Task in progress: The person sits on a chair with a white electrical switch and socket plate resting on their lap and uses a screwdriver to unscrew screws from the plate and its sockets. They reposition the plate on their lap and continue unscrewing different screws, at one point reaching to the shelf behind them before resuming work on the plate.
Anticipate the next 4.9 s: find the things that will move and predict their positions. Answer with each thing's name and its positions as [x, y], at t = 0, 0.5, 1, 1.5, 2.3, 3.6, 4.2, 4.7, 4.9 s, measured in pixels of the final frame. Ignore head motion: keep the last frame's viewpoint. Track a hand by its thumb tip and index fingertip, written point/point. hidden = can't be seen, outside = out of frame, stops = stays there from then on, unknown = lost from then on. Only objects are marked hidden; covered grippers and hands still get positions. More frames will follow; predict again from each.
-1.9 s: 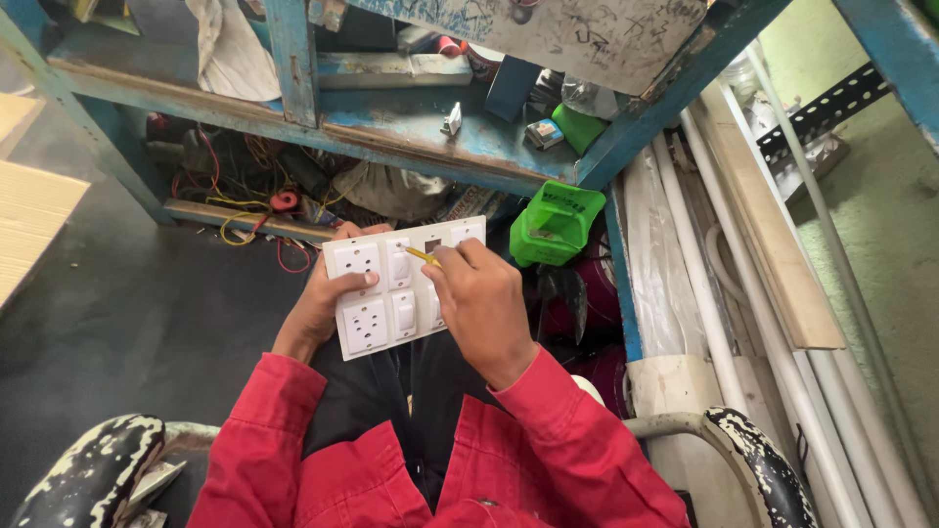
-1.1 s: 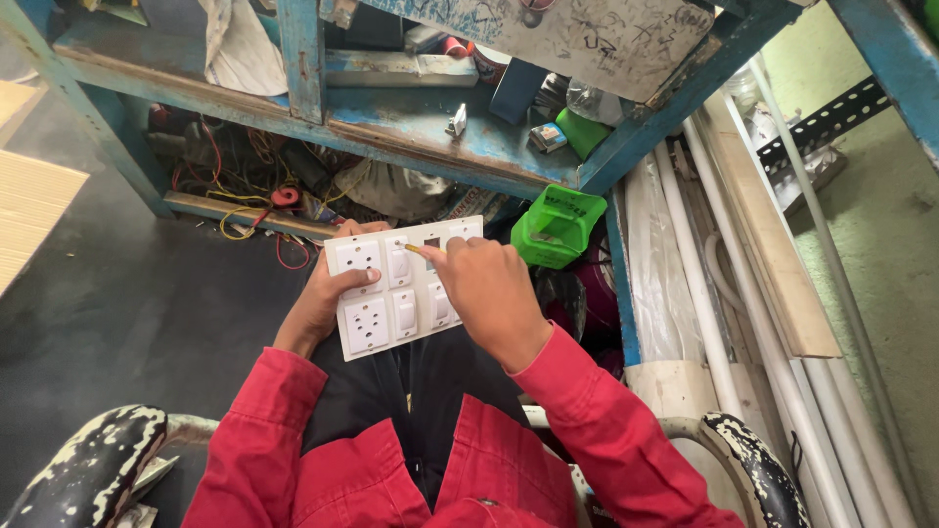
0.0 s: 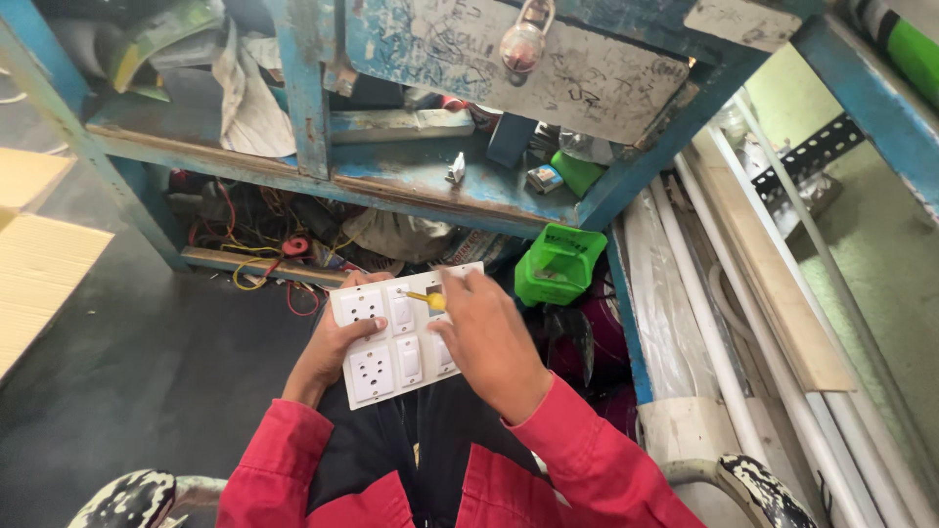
right hand: [434, 319]/[440, 275] [418, 309]/[438, 301] [422, 300]/[436, 299] [423, 304]/[414, 296] [431, 302]/[434, 285] [437, 305]/[424, 299] [435, 302]/[440, 299] stops

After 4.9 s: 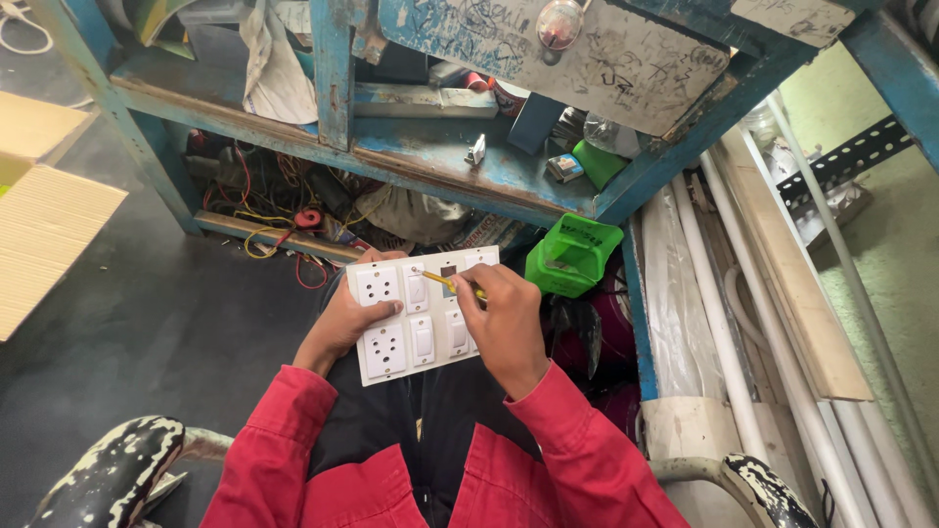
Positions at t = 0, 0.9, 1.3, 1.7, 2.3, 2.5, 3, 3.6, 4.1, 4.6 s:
yellow-handled screwdriver: [448, 282] [429, 276] [437, 273] [439, 273] [442, 279] [446, 287] [435, 275] stops
right hand: [457, 279]/[461, 279] [438, 286]/[435, 278] [445, 281]/[444, 276] [444, 279]/[450, 279] [451, 280]/[458, 280] [450, 294]/[457, 288] [450, 279]/[441, 273] [431, 279]/[440, 270] [445, 278]/[435, 269] [438, 283]/[437, 273]

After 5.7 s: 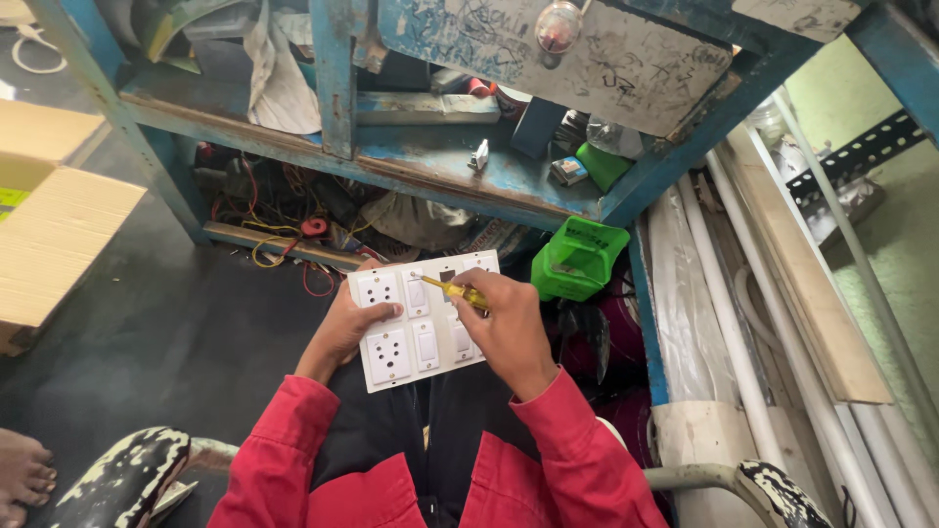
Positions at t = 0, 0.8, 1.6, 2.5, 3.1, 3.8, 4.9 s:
yellow-handled screwdriver: [456, 290] [443, 283] [444, 272] [427, 276] [450, 265] [420, 258] [384, 297]
left hand: [399, 310]/[396, 281] [401, 316]/[405, 275] [399, 315]/[405, 272] [398, 314]/[403, 274] [400, 314]/[402, 276] [369, 293]/[396, 278] [398, 280]/[413, 274]
right hand: [454, 297]/[455, 284] [442, 278]/[455, 283] [436, 276]/[462, 280] [434, 284]/[430, 274] [454, 276]/[464, 262] [418, 275]/[439, 281] [417, 300]/[402, 278]

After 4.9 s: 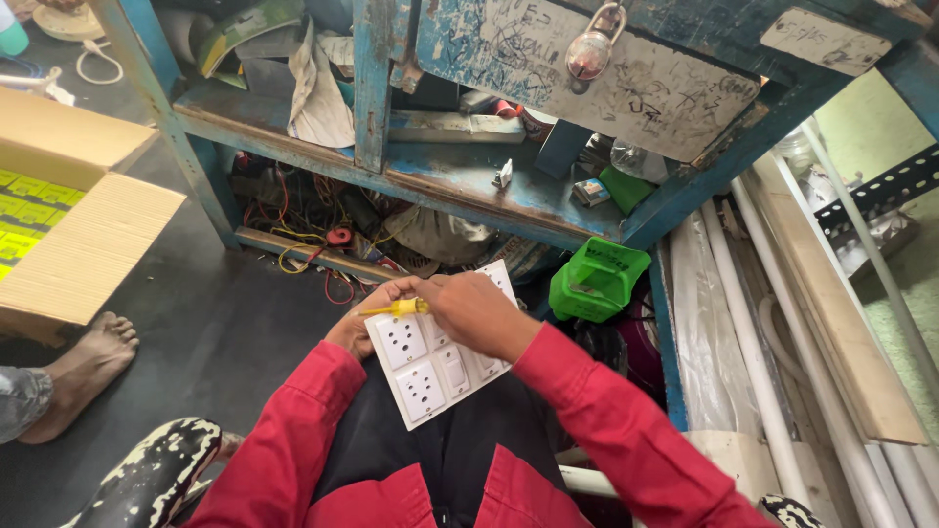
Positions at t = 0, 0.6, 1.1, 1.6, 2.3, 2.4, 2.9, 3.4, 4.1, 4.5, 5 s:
yellow-handled screwdriver: [406, 307] [417, 284] [401, 299] [414, 287] [409, 302] [409, 301] [411, 284] [400, 298] [406, 291] [407, 296] [414, 282]
left hand: [419, 291]/[434, 286] [419, 298]/[430, 287] [413, 293]/[432, 283] [420, 304]/[431, 289] [421, 299]/[435, 290] [417, 300]/[435, 289] [413, 290]/[422, 285] [413, 296]/[430, 287] [408, 299]/[421, 286] [412, 291]/[424, 289] [400, 300]/[418, 298]
right hand: [438, 311]/[425, 289] [436, 299]/[440, 298] [432, 303]/[427, 293] [431, 302]/[440, 298] [442, 301]/[424, 289] [439, 303]/[425, 290] [432, 299]/[437, 294] [435, 300]/[432, 291] [428, 300]/[434, 293] [429, 305]/[431, 295] [429, 292]/[431, 282]

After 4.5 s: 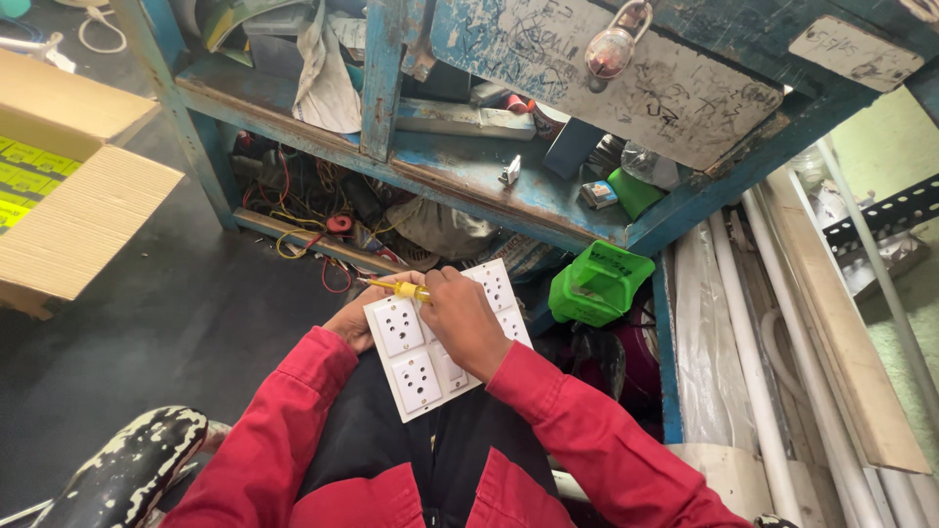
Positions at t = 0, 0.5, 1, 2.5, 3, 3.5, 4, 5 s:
white switch and socket plate: [446, 339] [446, 337] [447, 345] [459, 346] [467, 351] [479, 347] [462, 342] [463, 341]
yellow-handled screwdriver: [406, 290] [415, 276] [494, 252] [426, 300] [435, 303] [454, 287] [457, 278] [490, 320]
left hand: [412, 285]/[424, 284] [398, 293]/[417, 292] [393, 300]/[398, 300] [382, 325]/[383, 326] [374, 326]/[392, 300] [422, 307]/[441, 304] [434, 325]/[443, 309] [430, 325]/[438, 306]
right hand: [429, 301]/[431, 291] [430, 287]/[432, 277] [483, 267]/[473, 264] [429, 313]/[441, 300] [437, 317]/[446, 304] [453, 301]/[463, 291] [456, 290]/[456, 280] [491, 328]/[490, 312]

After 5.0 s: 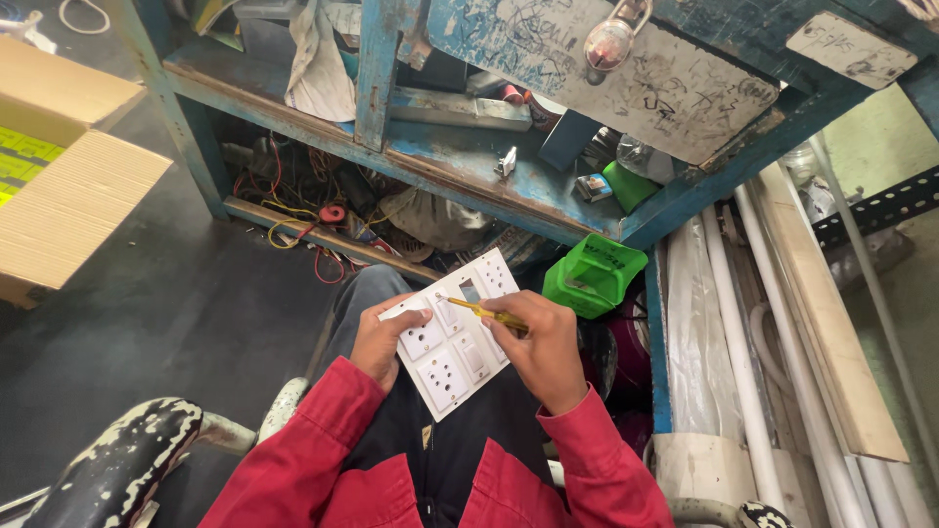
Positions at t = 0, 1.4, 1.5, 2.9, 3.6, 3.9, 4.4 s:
yellow-handled screwdriver: [486, 312] [479, 309] [475, 304] [483, 308] [464, 296] [456, 296] [464, 296]
right hand: [486, 321]/[486, 304] [481, 309]/[488, 303] [475, 302]/[489, 312] [486, 307]/[493, 298] [453, 304]/[477, 298] [459, 303]/[467, 297] [457, 303]/[481, 298]

